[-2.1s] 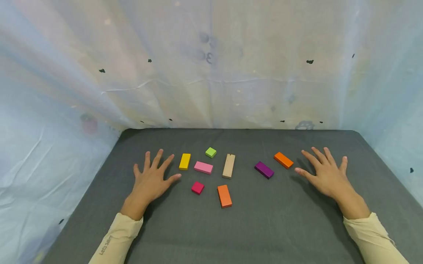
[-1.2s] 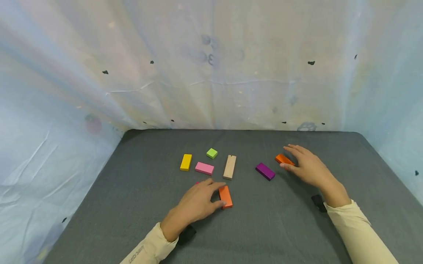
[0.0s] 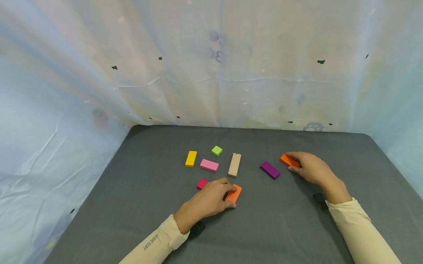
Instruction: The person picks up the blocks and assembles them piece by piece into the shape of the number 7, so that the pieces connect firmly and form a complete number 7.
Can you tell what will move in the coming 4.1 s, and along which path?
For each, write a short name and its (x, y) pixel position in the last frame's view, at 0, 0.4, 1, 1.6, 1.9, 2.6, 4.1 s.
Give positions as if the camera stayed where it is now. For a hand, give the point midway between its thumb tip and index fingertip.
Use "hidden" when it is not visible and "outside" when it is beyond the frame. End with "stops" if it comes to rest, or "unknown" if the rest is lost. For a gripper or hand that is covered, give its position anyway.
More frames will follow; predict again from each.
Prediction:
dark orange rectangular block: (290, 161) (290, 161) (289, 161) (289, 161) (289, 162) (289, 162) (271, 153)
right hand: (285, 162) (285, 162) (285, 162) (286, 162) (285, 163) (286, 163) (269, 155)

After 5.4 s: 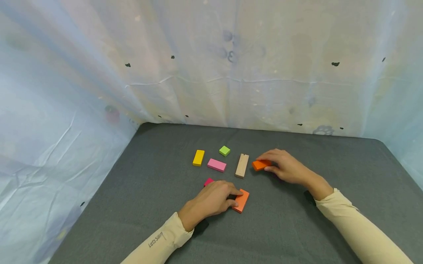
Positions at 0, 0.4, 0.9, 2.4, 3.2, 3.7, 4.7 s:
dark orange rectangular block: (262, 164) (255, 169) (251, 170) (249, 179) (248, 183) stops
right hand: (259, 165) (252, 169) (249, 169) (246, 178) (245, 182) stops

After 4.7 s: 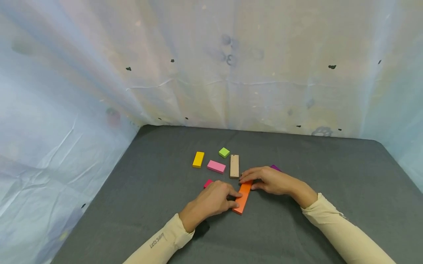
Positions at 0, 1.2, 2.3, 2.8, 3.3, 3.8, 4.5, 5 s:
right hand: (244, 186) (243, 186) (243, 187) (243, 187) (243, 187) (243, 187) (245, 186) (261, 176)

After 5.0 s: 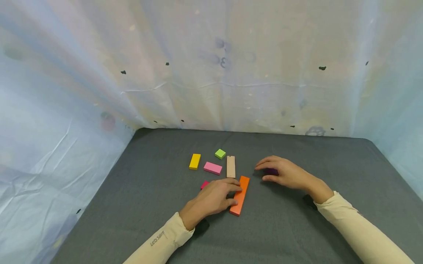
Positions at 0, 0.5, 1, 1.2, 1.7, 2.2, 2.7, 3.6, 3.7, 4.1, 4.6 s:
purple rectangular block: (270, 172) (270, 172) (271, 172) (271, 172) (270, 172) (272, 170) (272, 171) (269, 167) (268, 167) (261, 166) (256, 166)
right hand: (257, 176) (266, 170) (265, 173) (266, 174) (266, 173) (267, 172) (267, 172) (265, 169) (264, 169) (258, 169) (252, 169)

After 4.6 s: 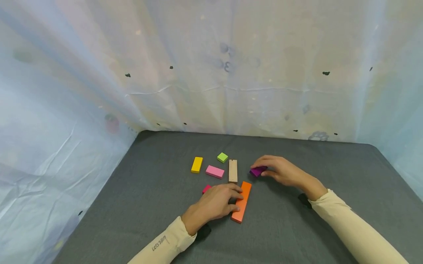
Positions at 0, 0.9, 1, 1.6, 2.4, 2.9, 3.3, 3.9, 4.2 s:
purple rectangular block: (258, 170) (251, 174) (252, 174) (250, 176) stops
right hand: (255, 173) (248, 175) (248, 175) (247, 177) (247, 178) unknown

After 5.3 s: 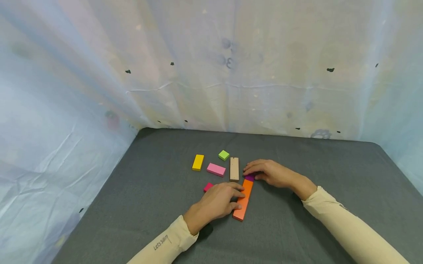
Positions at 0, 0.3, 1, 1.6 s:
right hand: (247, 177) (247, 177) (246, 174) (237, 168)

